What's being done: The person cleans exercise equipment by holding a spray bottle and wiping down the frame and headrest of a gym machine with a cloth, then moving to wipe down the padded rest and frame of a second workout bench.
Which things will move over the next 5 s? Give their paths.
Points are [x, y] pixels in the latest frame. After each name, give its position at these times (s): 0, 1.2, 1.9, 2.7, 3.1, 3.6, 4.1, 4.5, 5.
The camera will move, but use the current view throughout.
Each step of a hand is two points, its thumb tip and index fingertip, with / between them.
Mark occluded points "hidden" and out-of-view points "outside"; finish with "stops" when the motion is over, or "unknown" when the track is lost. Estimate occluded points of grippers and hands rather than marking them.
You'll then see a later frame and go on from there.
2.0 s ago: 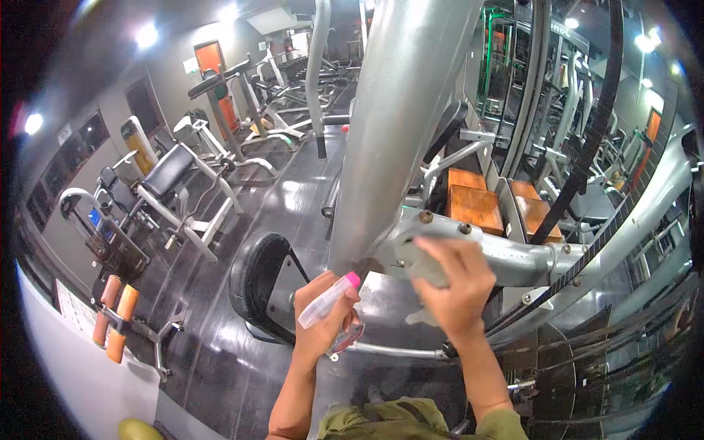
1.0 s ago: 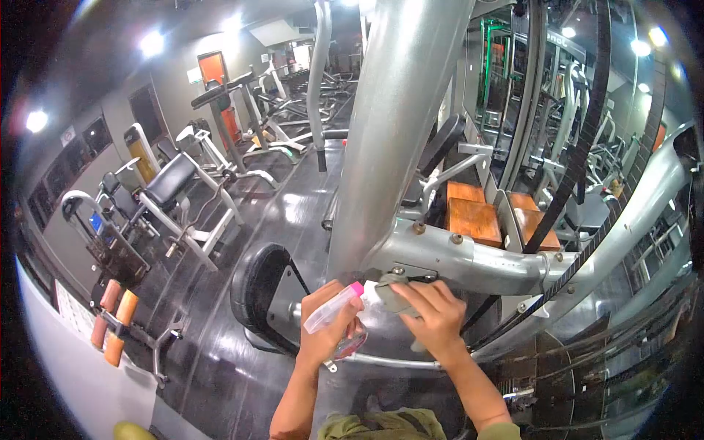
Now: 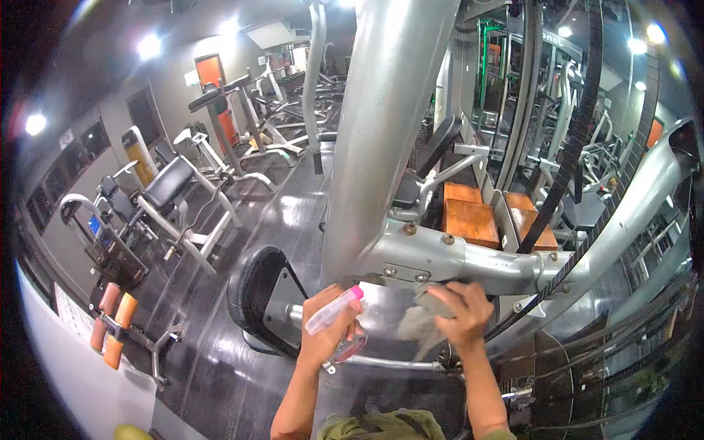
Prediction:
clear spray bottle with pink nozzle: [343, 327] [359, 311] [357, 308] [323, 301] [300, 292] [288, 299] [289, 311] [269, 312] [248, 298]
grey-green cleaning cloth: [426, 316] [439, 273] [437, 287] [410, 276] [407, 254] [380, 262] [385, 268] [349, 279] [319, 259]
left hand: [357, 302]/[357, 313] [376, 287]/[374, 299] [372, 288]/[374, 296] [331, 268]/[337, 283] [310, 253]/[315, 270] [296, 269]/[302, 278] [308, 288]/[304, 292] [282, 283]/[290, 295] [262, 270]/[270, 285]
right hand: [439, 307]/[434, 288] [429, 272]/[440, 247] [435, 258]/[448, 239] [398, 280]/[405, 254] [405, 226]/[423, 200] [385, 254]/[358, 225] [392, 243]/[366, 205] [348, 257]/[329, 220] [331, 220]/[316, 179]

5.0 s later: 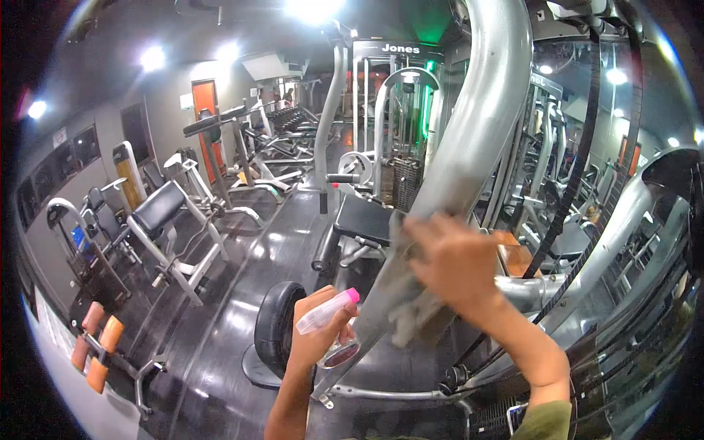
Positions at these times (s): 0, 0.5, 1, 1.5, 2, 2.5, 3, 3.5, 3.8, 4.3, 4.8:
clear spray bottle with pink nozzle: [334, 330] [338, 328] [364, 319] [392, 302] [402, 293] [395, 284] [377, 278] [356, 282] [349, 286] [348, 288] [339, 286]
grey-green cleaning cloth: [411, 288] [431, 288] [460, 279] [475, 272] [461, 282] [461, 277] [444, 248] [436, 313] [445, 246] [447, 240] [450, 228]
left hand: [354, 302]/[354, 316] [361, 301]/[361, 315] [387, 289]/[386, 301] [414, 270]/[411, 282] [419, 253]/[414, 267] [412, 242]/[409, 255] [395, 240]/[393, 252] [373, 239]/[374, 255] [364, 245]/[368, 258] [368, 249]/[370, 260] [357, 246]/[363, 259]
right hand: [418, 257]/[412, 224] [447, 252]/[430, 221] [473, 241]/[456, 216] [465, 242]/[479, 221] [463, 260]/[471, 245] [457, 270]/[465, 237] [454, 254]/[449, 223] [417, 242]/[417, 232] [447, 168]/[450, 160] [452, 168]/[456, 156] [468, 179]/[462, 158]

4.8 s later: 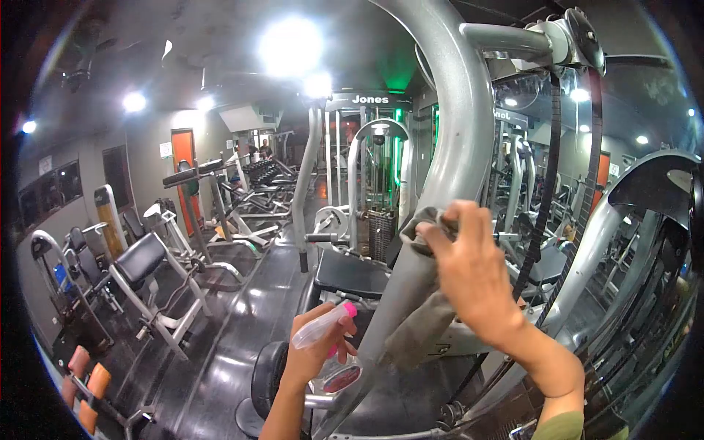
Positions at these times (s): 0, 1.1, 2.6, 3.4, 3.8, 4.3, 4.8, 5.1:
clear spray bottle with pink nozzle: [332, 350] [400, 322] [411, 303] [393, 311] [375, 312] [362, 319] [369, 323] [394, 333]
grey-green cleaning cloth: [424, 295] [456, 297] [478, 258] [471, 206] [471, 265] [454, 330] [436, 274] [488, 262]
left hand: [345, 317]/[351, 325] [414, 274]/[418, 285] [420, 247]/[423, 256] [398, 258]/[406, 264] [384, 256]/[393, 268] [371, 264]/[383, 275] [381, 269]/[390, 285] [407, 285]/[414, 296]
right hand: [437, 252]/[430, 234] [453, 294]/[450, 266] [464, 253]/[467, 227] [462, 223]/[462, 197] [439, 212]/[445, 199] [415, 240]/[422, 235] [442, 275]/[431, 259] [473, 217]/[480, 192]

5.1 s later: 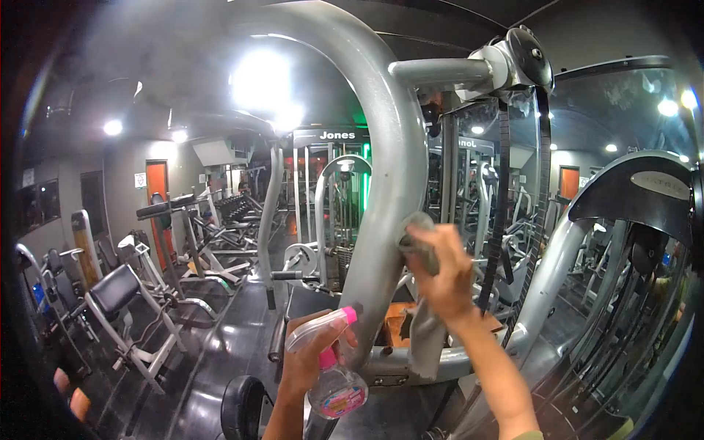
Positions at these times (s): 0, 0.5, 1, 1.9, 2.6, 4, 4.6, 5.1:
clear spray bottle with pink nozzle: [331, 365] [365, 384] [411, 391] [403, 395] [399, 405] [416, 418] [427, 405] [426, 409]
grey-green cleaning cloth: [424, 297] [454, 355] [463, 385] [435, 366] [428, 376] [456, 373] [438, 381] [432, 385]
left hand: [339, 321]/[352, 331] [382, 348]/[382, 363] [429, 378]/[417, 389] [411, 374]/[408, 383] [400, 380]/[400, 390] [416, 392]/[417, 400] [427, 382]/[428, 387] [426, 386]/[425, 393]
right hand: [407, 255]/[411, 231] [444, 330]/[444, 315] [460, 376]/[466, 365] [431, 370]/[430, 356] [425, 378]/[424, 365] [453, 380]/[451, 369] [437, 386]/[436, 376] [437, 389]/[430, 385]

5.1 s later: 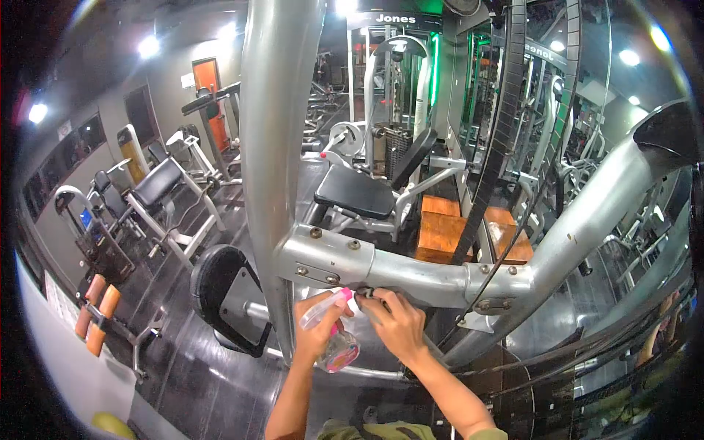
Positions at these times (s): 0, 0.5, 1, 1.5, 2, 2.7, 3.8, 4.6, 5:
clear spray bottle with pink nozzle: [334, 331] [335, 333] [305, 342] [216, 382] [158, 362] [111, 326] [103, 230] [114, 203] [115, 197]
grey-green cleaning cloth: [370, 302] [370, 303] [353, 310] [257, 359] [177, 340] [129, 304] [121, 221] [127, 189] [126, 187]
left hand: [343, 300]/[349, 309] [341, 301]/[349, 312] [298, 309]/[313, 322] [202, 362]/[213, 362] [150, 346]/[158, 349] [108, 313]/[112, 314] [103, 222]/[105, 225] [114, 198]/[115, 200] [116, 191]/[117, 194]
right hand: [377, 311]/[365, 302] [374, 309]/[361, 296] [347, 320]/[343, 303] [235, 334]/[231, 327] [167, 327]/[163, 318] [123, 285]/[124, 283] [120, 217]/[122, 216] [126, 188]/[127, 187] [125, 186]/[126, 186]

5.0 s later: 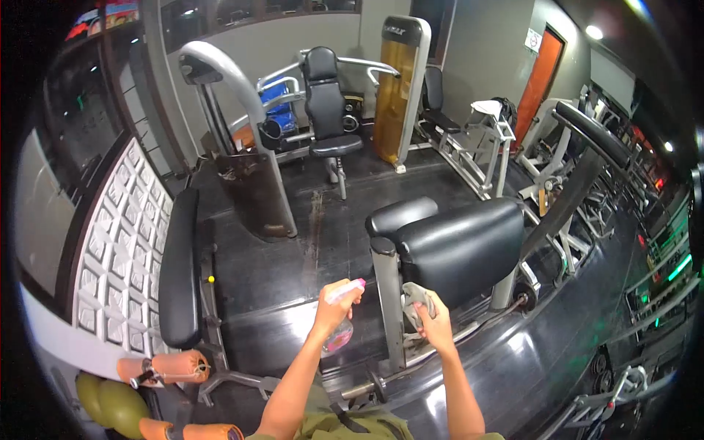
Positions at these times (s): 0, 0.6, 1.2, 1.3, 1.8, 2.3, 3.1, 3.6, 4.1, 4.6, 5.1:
clear spray bottle with pink nozzle: [341, 317] [342, 243] [332, 236] [331, 235] [329, 243] [327, 256] [329, 276] [327, 277] [331, 270] [319, 265] [317, 258]
grey-green cleaning cloth: [415, 308] [407, 232] [374, 230] [371, 225] [368, 228] [385, 238] [382, 274] [394, 282] [382, 272] [369, 258] [359, 262]
left hand: [360, 289]/[359, 298] [368, 229]/[367, 237] [353, 228]/[350, 235] [350, 227]/[348, 233] [347, 236]/[345, 242] [345, 248]/[343, 254] [347, 268]/[343, 274] [345, 269]/[342, 275] [347, 263]/[346, 267] [335, 256]/[335, 261] [331, 249]/[331, 254]
right hand: [415, 303]/[415, 295] [404, 232]/[409, 227] [377, 231]/[375, 223] [375, 229]/[374, 221] [370, 231]/[371, 224] [389, 241]/[390, 234] [379, 279]/[388, 272] [392, 279]/[402, 278] [376, 275]/[386, 268] [367, 260]/[376, 258] [365, 254]/[367, 256]

